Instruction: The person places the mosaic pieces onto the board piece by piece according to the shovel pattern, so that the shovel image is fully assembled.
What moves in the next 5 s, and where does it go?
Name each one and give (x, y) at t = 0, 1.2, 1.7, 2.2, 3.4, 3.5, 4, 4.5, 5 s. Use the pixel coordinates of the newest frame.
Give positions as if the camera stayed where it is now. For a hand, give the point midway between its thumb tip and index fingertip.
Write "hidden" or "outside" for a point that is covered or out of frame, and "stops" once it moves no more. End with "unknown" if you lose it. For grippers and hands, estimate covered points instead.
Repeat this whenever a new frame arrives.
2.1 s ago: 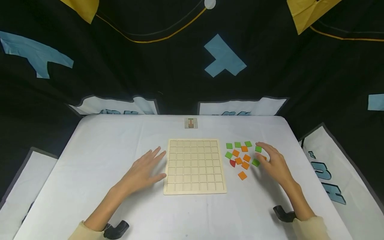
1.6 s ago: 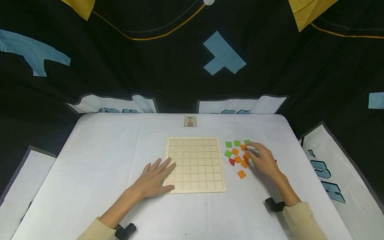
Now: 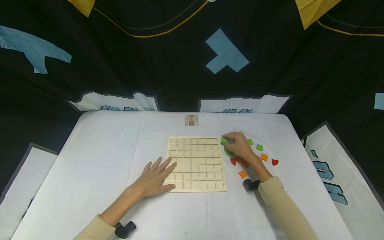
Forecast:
green square tile: (224, 141) (201, 141) stops
green square tile: (238, 143) (238, 143) (238, 143) (238, 143) (239, 143) (239, 143) (223, 136) (200, 139) (195, 141)
right hand: (219, 140) (196, 140) (196, 140) (197, 139) (235, 142) (235, 142) (220, 136) (196, 137) (191, 140)

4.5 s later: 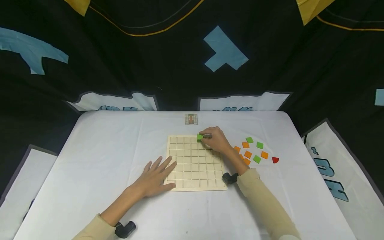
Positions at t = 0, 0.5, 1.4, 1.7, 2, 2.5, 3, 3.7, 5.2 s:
green square tile: (250, 140) (250, 140) (250, 140) (250, 140) (250, 140) (250, 140) (249, 140) (250, 139) (189, 138)
right hand: (196, 136) (190, 139) (190, 139) (198, 136) (216, 135) (242, 137) (245, 140) (245, 138) (185, 138)

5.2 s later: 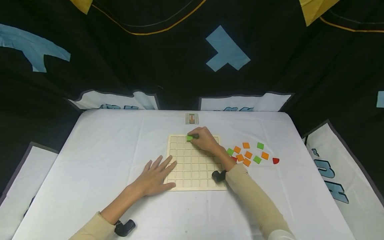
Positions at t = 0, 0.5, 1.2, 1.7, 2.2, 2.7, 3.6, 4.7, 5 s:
orange square tile: (246, 145) (246, 145) (246, 145) (246, 145) (246, 145) (246, 146) (245, 145) (213, 140) (201, 143)
right hand: (185, 138) (183, 139) (185, 137) (208, 132) (236, 135) (243, 145) (242, 145) (209, 140) (197, 142)

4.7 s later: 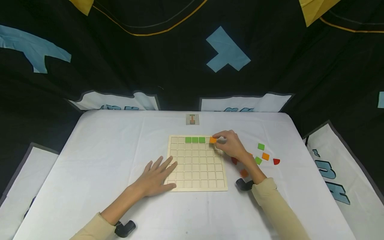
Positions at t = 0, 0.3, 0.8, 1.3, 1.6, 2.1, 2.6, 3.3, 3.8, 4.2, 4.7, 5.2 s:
orange square tile: (213, 141) (201, 144) (197, 146) stops
orange square tile: (238, 150) (238, 150) (238, 150) (238, 150) (238, 150) (238, 150) (238, 150) (238, 150) (237, 149) (220, 147) (199, 152) (196, 153)
right hand: (210, 140) (198, 143) (194, 146) (191, 146) (191, 146) (193, 144) (222, 142) (234, 150) (233, 149) (215, 147) (195, 151) (193, 153)

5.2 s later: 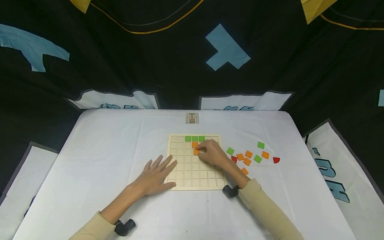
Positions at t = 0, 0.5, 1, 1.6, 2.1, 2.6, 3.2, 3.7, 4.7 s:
orange square tile: (248, 154) (248, 154) (248, 154) (248, 154) (248, 154) (248, 154) (248, 154) (247, 152) (199, 153)
right hand: (193, 151) (191, 151) (191, 151) (214, 145) (242, 150) (245, 155) (246, 155) (243, 152) (196, 153)

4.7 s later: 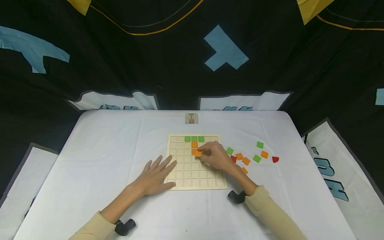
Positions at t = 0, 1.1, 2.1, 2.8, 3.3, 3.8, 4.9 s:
right hand: (195, 153) (191, 158) (196, 155) (235, 153) (237, 155) (238, 158) (233, 154)

